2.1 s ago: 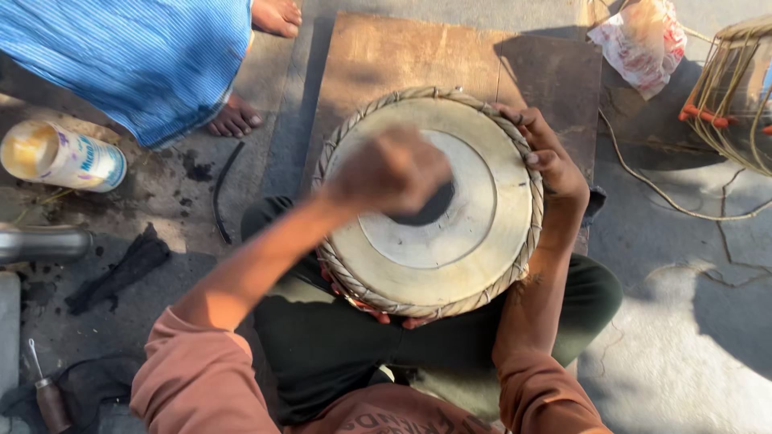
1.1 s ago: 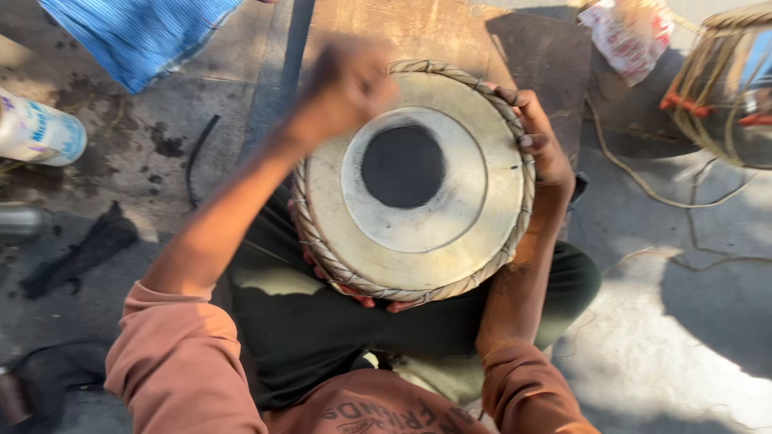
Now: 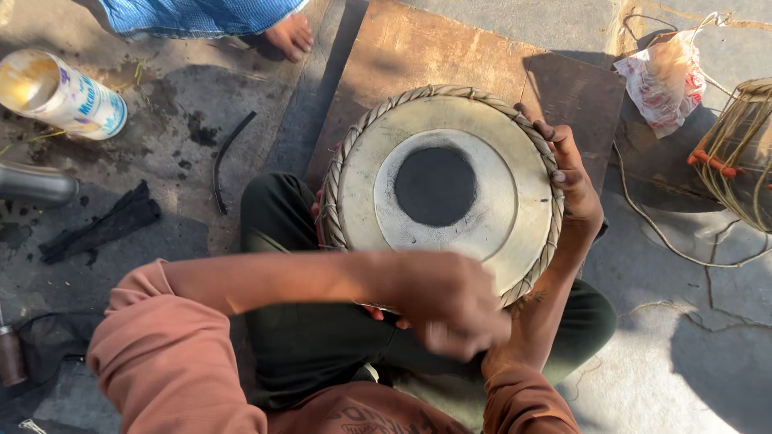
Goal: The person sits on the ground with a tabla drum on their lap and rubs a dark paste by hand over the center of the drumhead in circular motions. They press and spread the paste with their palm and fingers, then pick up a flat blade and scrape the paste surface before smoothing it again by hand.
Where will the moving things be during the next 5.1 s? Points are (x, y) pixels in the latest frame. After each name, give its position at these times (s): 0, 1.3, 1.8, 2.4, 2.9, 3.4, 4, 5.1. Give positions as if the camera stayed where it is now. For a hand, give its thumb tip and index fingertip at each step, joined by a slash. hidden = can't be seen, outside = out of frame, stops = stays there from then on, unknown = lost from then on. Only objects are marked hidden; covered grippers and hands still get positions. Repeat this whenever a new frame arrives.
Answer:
left hand: (472, 317)/(469, 307) (465, 223)/(450, 225) (450, 237)/(434, 238) (488, 249)/(472, 243) (495, 224)/(486, 214) (487, 281)/(485, 272) (488, 185)/(482, 180) (453, 281)/(440, 270)

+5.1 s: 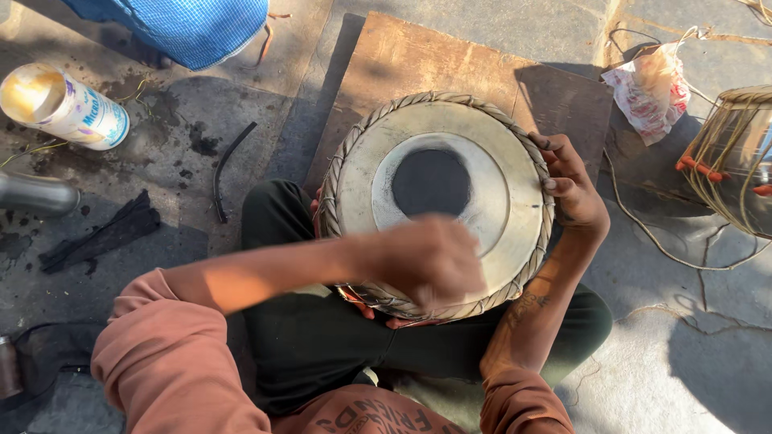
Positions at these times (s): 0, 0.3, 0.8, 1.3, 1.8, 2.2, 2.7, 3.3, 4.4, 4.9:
small dark polishing stone: hidden hidden hidden (423, 226) (424, 197) (407, 223) (384, 259) (398, 230) (405, 216) hidden
left hand: (454, 286)/(441, 275) (443, 208)/(431, 202) (454, 205)/(442, 200) (366, 256)/(326, 211) (380, 271)/(358, 217) (409, 291)/(339, 211) (407, 297)/(344, 216) (381, 260)/(331, 231) (374, 137)/(357, 84) (401, 174)/(402, 97)
right hand: (548, 184)/(538, 145) (552, 183)/(540, 140) (477, 188)/(481, 153) (386, 225)/(381, 192) (394, 192)/(408, 177) (391, 201)/(399, 195) (359, 262)/(365, 218) (368, 239)/(373, 201) (382, 209)/(388, 187) (361, 240)/(349, 218)

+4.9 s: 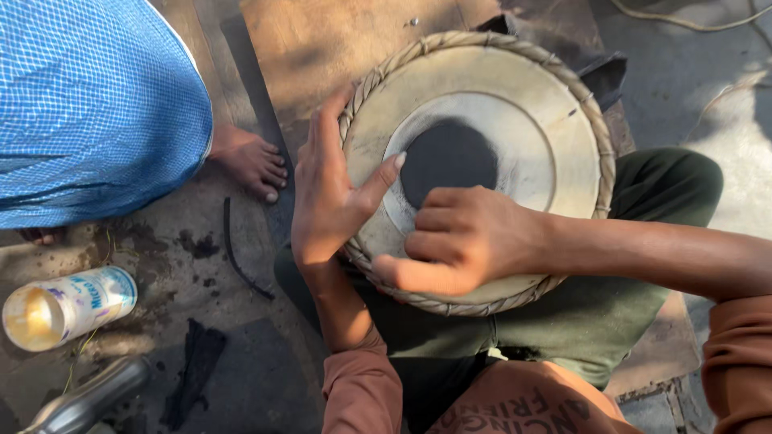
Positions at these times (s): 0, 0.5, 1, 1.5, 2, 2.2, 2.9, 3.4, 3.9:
left hand: (401, 162)/(346, 86) (394, 166)/(346, 101) (392, 164)/(345, 111) (397, 160)/(339, 103) (393, 170)/(339, 121) (390, 171)/(338, 123) (411, 170)/(339, 110) (418, 174)/(344, 109) (398, 167)/(328, 138)
right hand: (414, 260)/(391, 254) (376, 89)/(395, 85) (355, 305)/(390, 251) (398, 234)/(387, 225) (420, 243)/(420, 232) (436, 172)/(439, 160) (436, 218)/(439, 202) (438, 286)/(439, 270) (440, 229)/(445, 207)

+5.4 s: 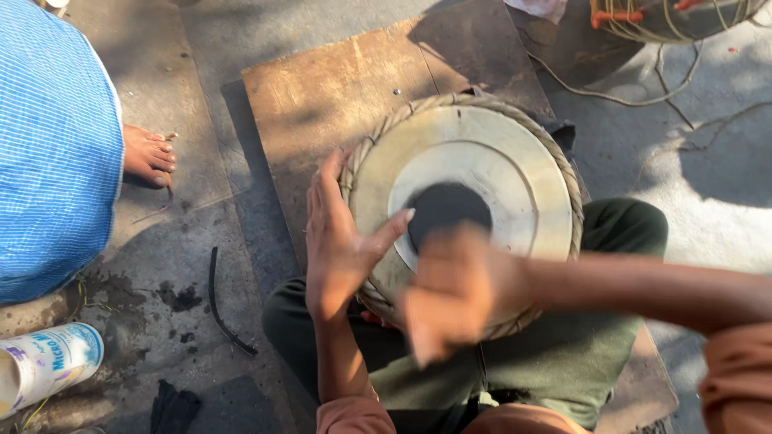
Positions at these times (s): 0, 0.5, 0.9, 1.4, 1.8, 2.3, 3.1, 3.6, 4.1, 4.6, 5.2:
tabla drum with cream head and black center: (461, 215) (464, 218) (461, 218) (462, 213) (457, 226) (429, 219) (443, 215) (443, 212) (443, 208) (447, 186) (447, 187)
left hand: (408, 215)/(339, 149) (409, 210)/(357, 155) (403, 209)/(362, 176) (403, 220)/(355, 199) (399, 231)/(354, 229) (423, 309)/(372, 299) (450, 323)/(436, 333) (434, 312)/(426, 330) (439, 334)/(418, 351) (441, 285)/(432, 301) (418, 304)/(414, 323)
right hand: (431, 289)/(413, 280) (425, 296)/(412, 260) (385, 213)/(397, 181) (427, 393)/(437, 342) (406, 318)/(437, 298) (422, 187)/(446, 177) (426, 259)/(430, 250) (409, 235)/(425, 211) (419, 265)/(409, 242) (404, 184)/(421, 175) (432, 150)/(437, 135)

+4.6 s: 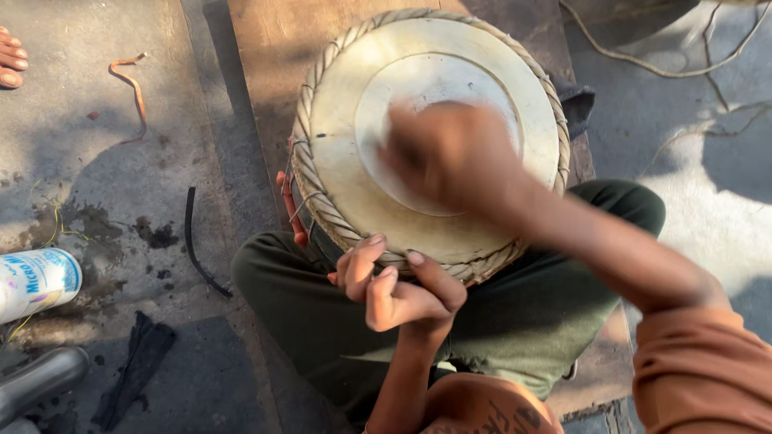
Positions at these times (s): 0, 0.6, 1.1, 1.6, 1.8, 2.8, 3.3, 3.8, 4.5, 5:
tabla drum with cream head and black center: (428, 147) (427, 149) (421, 163) (412, 180) (418, 192) (415, 177) (417, 176) (419, 175) (397, 194) (407, 189)
small dark polishing stone: hidden hidden hidden (495, 127) (504, 170) hidden hidden hidden hidden hidden
left hand: (410, 254)/(394, 271) (381, 271)/(368, 292) (388, 293)/(363, 330) (368, 292)/(329, 315) (357, 282)/(316, 300) (393, 176)/(383, 192) (491, 212)/(485, 202) (484, 223)/(501, 174) (453, 182)/(446, 184) (420, 167)/(416, 170)
right hand: (380, 140)/(400, 131) (422, 103)/(429, 86) (391, 94)/(407, 90) (474, 78)/(479, 99) (490, 88)/(482, 121) (483, 93)/(479, 85) unknown

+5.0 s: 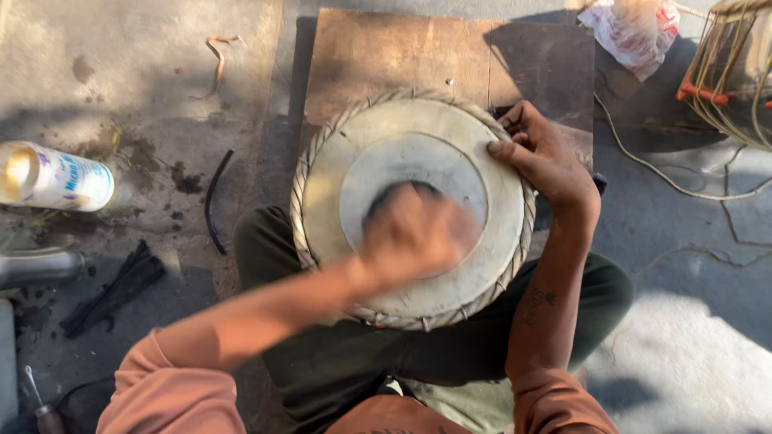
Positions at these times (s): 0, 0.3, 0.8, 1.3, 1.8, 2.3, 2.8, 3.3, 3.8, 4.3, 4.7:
tabla drum with cream head and black center: (414, 209) (418, 210) (423, 199) (430, 205) (436, 207) (425, 202) (425, 196) (415, 216) (433, 197) (431, 214) (435, 205)
small dark polishing stone: hidden hidden (364, 85) (398, 77) (434, 68) hidden hidden hidden hidden hidden hidden
left hand: (429, 189)/(424, 190) (440, 202)/(432, 197) (467, 240)/(460, 228) (476, 287)/(482, 276) (490, 218)/(489, 203) unknown
right hand: (492, 147)/(504, 135) (498, 157)/(506, 139) (517, 140)/(526, 133) (520, 145)/(526, 145) (534, 123)/(531, 132) (521, 142)/(487, 105) (521, 129)/(509, 115) (513, 151)/(497, 131) (548, 138)/(553, 139) (535, 155)/(528, 125) (538, 133)/(505, 122)

